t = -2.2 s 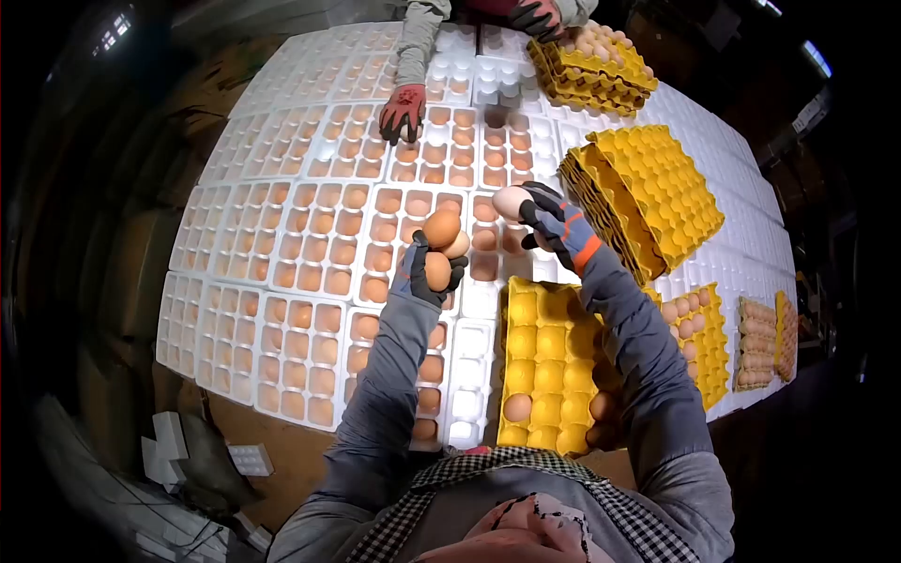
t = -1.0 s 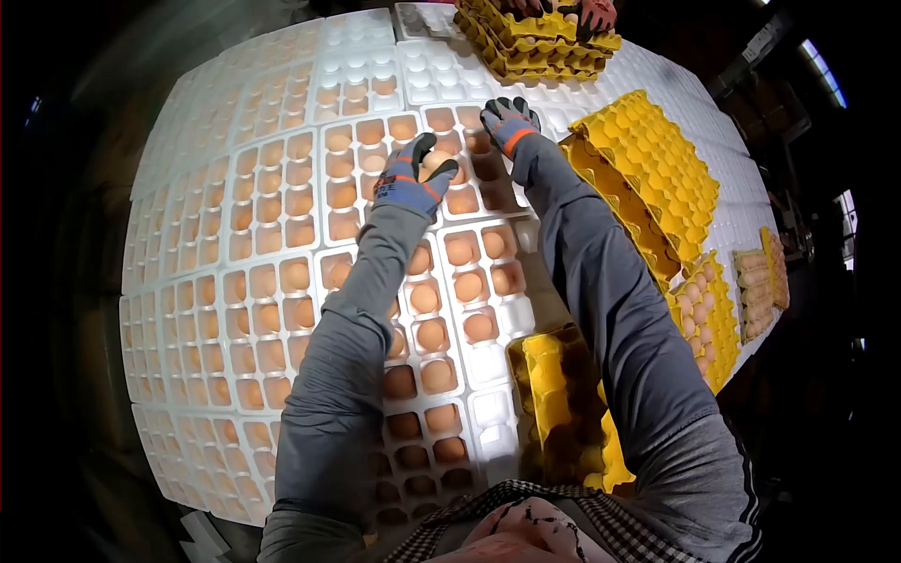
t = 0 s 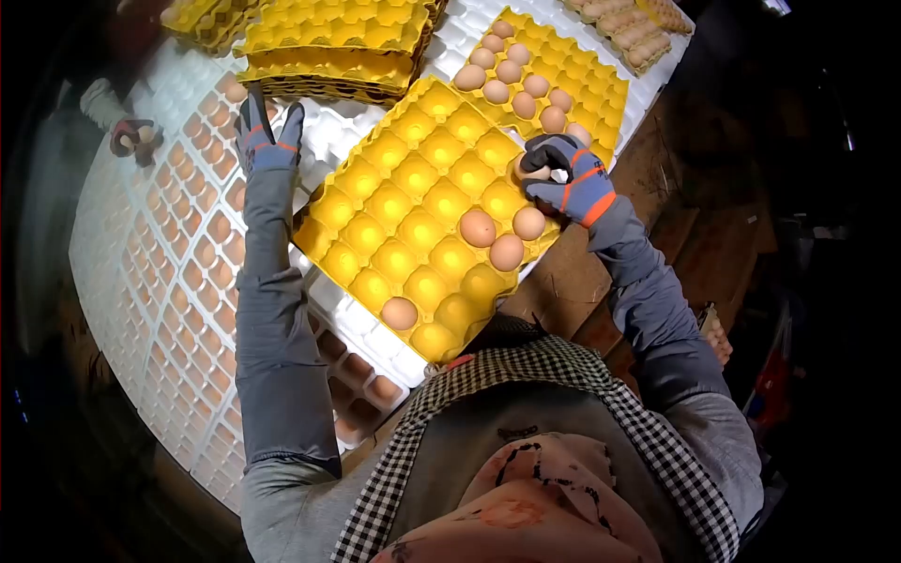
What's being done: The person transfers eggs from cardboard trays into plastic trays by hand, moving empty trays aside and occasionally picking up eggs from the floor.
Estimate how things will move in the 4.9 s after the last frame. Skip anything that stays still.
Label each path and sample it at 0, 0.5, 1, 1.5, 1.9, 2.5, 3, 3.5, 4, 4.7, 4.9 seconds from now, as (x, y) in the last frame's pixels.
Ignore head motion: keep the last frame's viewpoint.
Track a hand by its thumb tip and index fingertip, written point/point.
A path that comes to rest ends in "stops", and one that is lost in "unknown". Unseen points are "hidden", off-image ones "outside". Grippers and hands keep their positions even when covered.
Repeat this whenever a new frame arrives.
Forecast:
yellow egg tray: (425, 218) (425, 218) (425, 218) (425, 218) (425, 218) (412, 224) (415, 221) (347, 198) (367, 207) (387, 217) (424, 216)
brown egg: (507, 252) (507, 252) (507, 252) (507, 252) (507, 251) (507, 249) (592, 213) hidden hidden hidden hidden
handful of brown eggs: (535, 169) (578, 174) (539, 194) (302, 149) hidden hidden hidden hidden hidden hidden hidden
handful of brown eggs: hidden (479, 228) (399, 300) (324, 335) (255, 170) hidden hidden hidden hidden hidden hidden
left hand: (305, 111)/(266, 87) (478, 232)/(474, 187) (410, 271)/(387, 252) (346, 321)/(290, 305) (262, 168)/(235, 160) (303, 171)/(305, 154) (380, 308)/(360, 293) (379, 314)/(363, 304) (360, 323)/(344, 315) (397, 323)/(381, 308) (401, 322)/(384, 307)
right hand: (538, 179)/(532, 154) (592, 165)/(564, 146) (551, 231)/(525, 196) (305, 169)/(290, 129) (295, 137)/(287, 122) (510, 243)/(456, 194) (632, 249)/(634, 206) (478, 264)/(477, 259) (432, 225)/(435, 214) (592, 284)/(593, 242) (561, 246)/(527, 217)

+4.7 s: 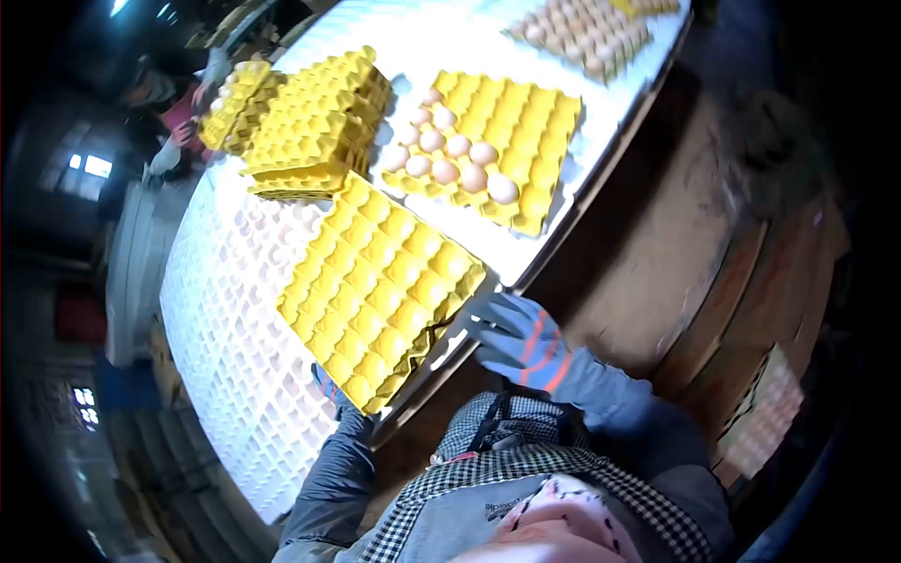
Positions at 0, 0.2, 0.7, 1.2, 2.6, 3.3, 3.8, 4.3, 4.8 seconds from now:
yellow egg tray: (374, 289) (369, 289) (225, 135) (287, 117) (257, 166) (195, 327) stops
stack of empty yellow trays: (317, 129) (317, 129) (317, 129) (317, 129) (277, 173) (212, 333) stops
yellow egg tray: hidden hidden (399, 286) (399, 286) (399, 286) (389, 292) (414, 184) (478, 119) (469, 120)
handful of brown eggs: hidden hidden hidden hidden hidden hidden (443, 264) (443, 264) (504, 146)
handful of brown eggs: hidden hidden hidden hidden hidden hidden (500, 198) (510, 152) (519, 114)
left hand: (379, 377)/(371, 364) (380, 377)/(371, 363) (252, 306)/(236, 309) (284, 157)/(265, 173) (257, 188)/(254, 193) (345, 334)/(337, 344) (337, 246)/(323, 242) (534, 188)/(510, 148) (541, 168)/(520, 142)
right hand: (490, 355)/(477, 311) (455, 316)/(392, 294) (303, 79)/(244, 75) (339, 91)/(306, 92) (412, 89)/(408, 57) (390, 261)/(403, 216) (433, 99)/(433, 82) (561, 144)/(521, 125) (533, 111)/(500, 104)

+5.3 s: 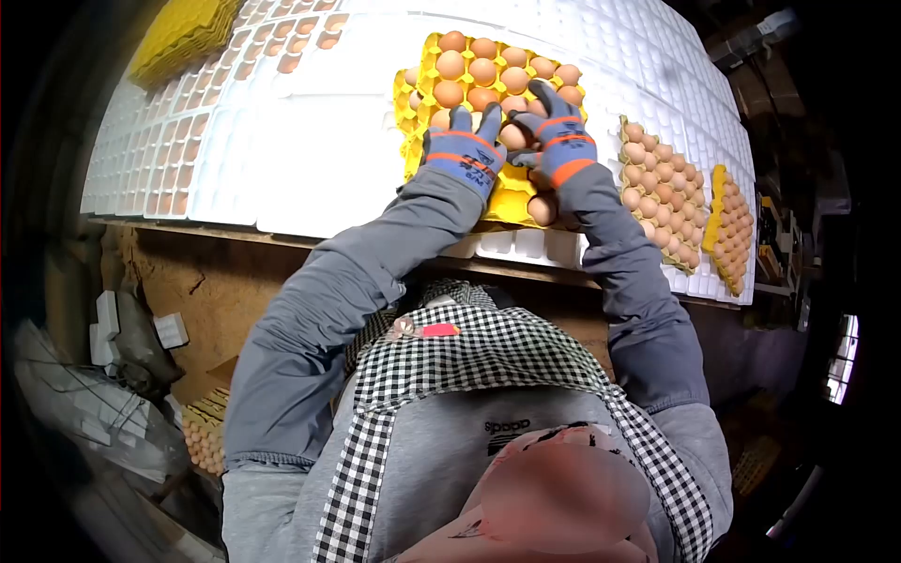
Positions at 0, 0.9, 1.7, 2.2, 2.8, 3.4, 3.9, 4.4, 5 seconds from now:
handful of brown eggs: (458, 124) (302, 162) (315, 141) (315, 141) hidden hidden hidden hidden hidden
handful of brown eggs: (521, 127) (345, 181) hidden hidden hidden hidden hidden hidden hidden
handful of brown eggs: hidden hidden hidden (447, 63) (268, 207) (279, 188) stops
handful of brown eggs: hidden hidden hidden (517, 101) (271, 158) (268, 105) hidden hidden hidden
handful of brown eggs: hidden hidden hidden hidden hidden hidden (551, 171) (555, 148) (544, 126)
handful of brown eggs: hidden hidden hidden hidden hidden hidden (574, 184) (576, 149) (605, 174)
left hand: (481, 167)/(498, 128) (308, 130)/(306, 113) (441, 125)/(444, 92) (437, 95)/(449, 64) (275, 210)/(251, 190) (259, 131)/(246, 114) (538, 208)/(558, 177) (549, 195)/(559, 158) (536, 138)/(544, 103)
right hand: (520, 140)/(517, 103) (325, 151)/(321, 117) (485, 115)/(475, 77) (519, 126)/(518, 82) (277, 173)/(268, 143) (272, 111)/(269, 89) (570, 187)/(583, 165) (579, 170)/(574, 134) (592, 195)/(594, 145)

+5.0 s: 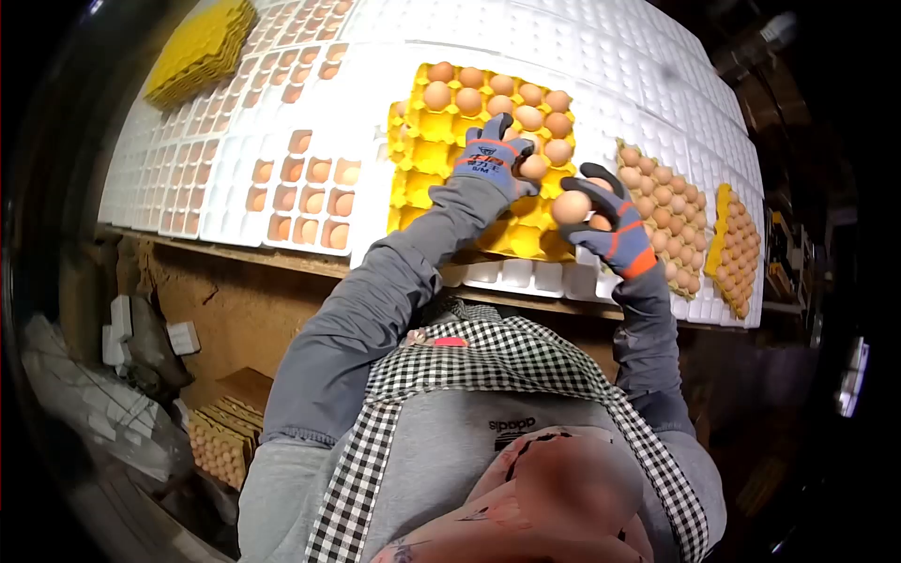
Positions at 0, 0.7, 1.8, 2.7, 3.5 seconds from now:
handful of brown eggs: (525, 158) (203, 243) hidden hidden hidden
handful of brown eggs: (584, 205) (227, 175) hidden hidden hidden
handful of brown eggs: hidden hidden (438, 89) (501, 94) (243, 142)
handful of brown eggs: hidden hidden (617, 145) (545, 106) (304, 109)
left hand: (518, 170)/(525, 134) (204, 235)/(191, 228) (434, 89)/(431, 59) (495, 109)/(493, 73) (260, 150)/(245, 133)
right hand: (569, 228)/(573, 175) (213, 184)/(215, 165) (603, 137)/(608, 116) (542, 114)/(548, 87) (297, 103)/(292, 91)

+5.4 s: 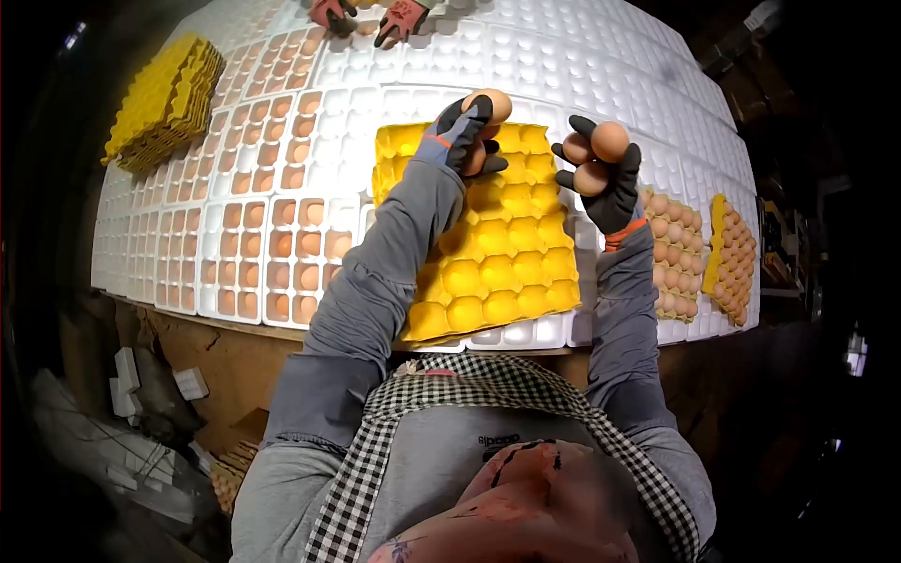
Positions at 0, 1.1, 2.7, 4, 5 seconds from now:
handful of brown eggs: (483, 127) (301, 91) hidden hidden hidden
handful of brown eggs: hidden hidden hidden (375, 202) (224, 284)
handful of brown eggs: hidden hidden hidden (439, 190) (391, 190)
left hand: (486, 100)/(485, 100) (306, 94)/(298, 75) (294, 163)/(296, 139) (390, 220)/(389, 183) (405, 209)/(400, 181)
right hand: (629, 145)/(575, 122) (329, 83)/(336, 57) (263, 349)/(231, 331) (454, 210)/(430, 170) (428, 159)/(370, 147)

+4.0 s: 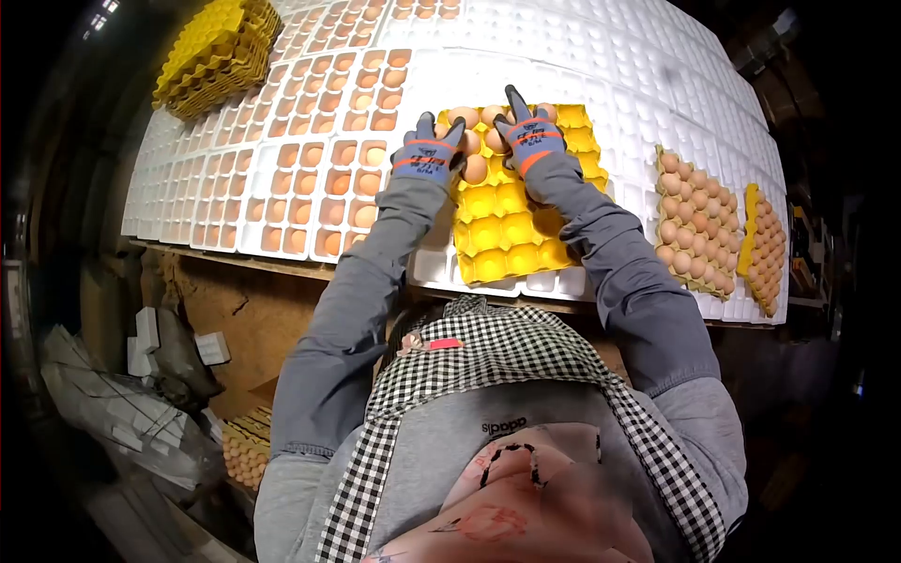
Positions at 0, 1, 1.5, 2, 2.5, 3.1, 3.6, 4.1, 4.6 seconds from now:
handful of brown eggs: (448, 135) (276, 212) (224, 245) (252, 204) hidden hidden hidden hidden hidden
handful of brown eggs: (504, 137) (475, 109) (253, 174) (308, 106) hidden hidden hidden hidden hidden
handful of brown eggs: hidden hidden hidden hidden (428, 97) (447, 90) (461, 92) (424, 74) (389, 48)
handful of brown eggs: hidden hidden hidden hidden (486, 79) (586, 115) (586, 97) (513, 69) (451, 64)
left hand: (461, 154)/(462, 119) (473, 147)/(469, 123) (242, 241)/(221, 236) (247, 200)/(241, 191) (398, 99)/(397, 86) (459, 102)/(455, 83) (457, 88)/(465, 90) (435, 89)/(423, 74) (422, 63)/(411, 52)
right hand: (517, 157)/(496, 117) (516, 79)/(458, 70) (251, 180)/(253, 152) (302, 105)/(309, 93) (469, 107)/(472, 95) (576, 113)/(578, 97) (579, 87)/(588, 69) (500, 90)/(502, 61) (442, 39)/(449, 24)

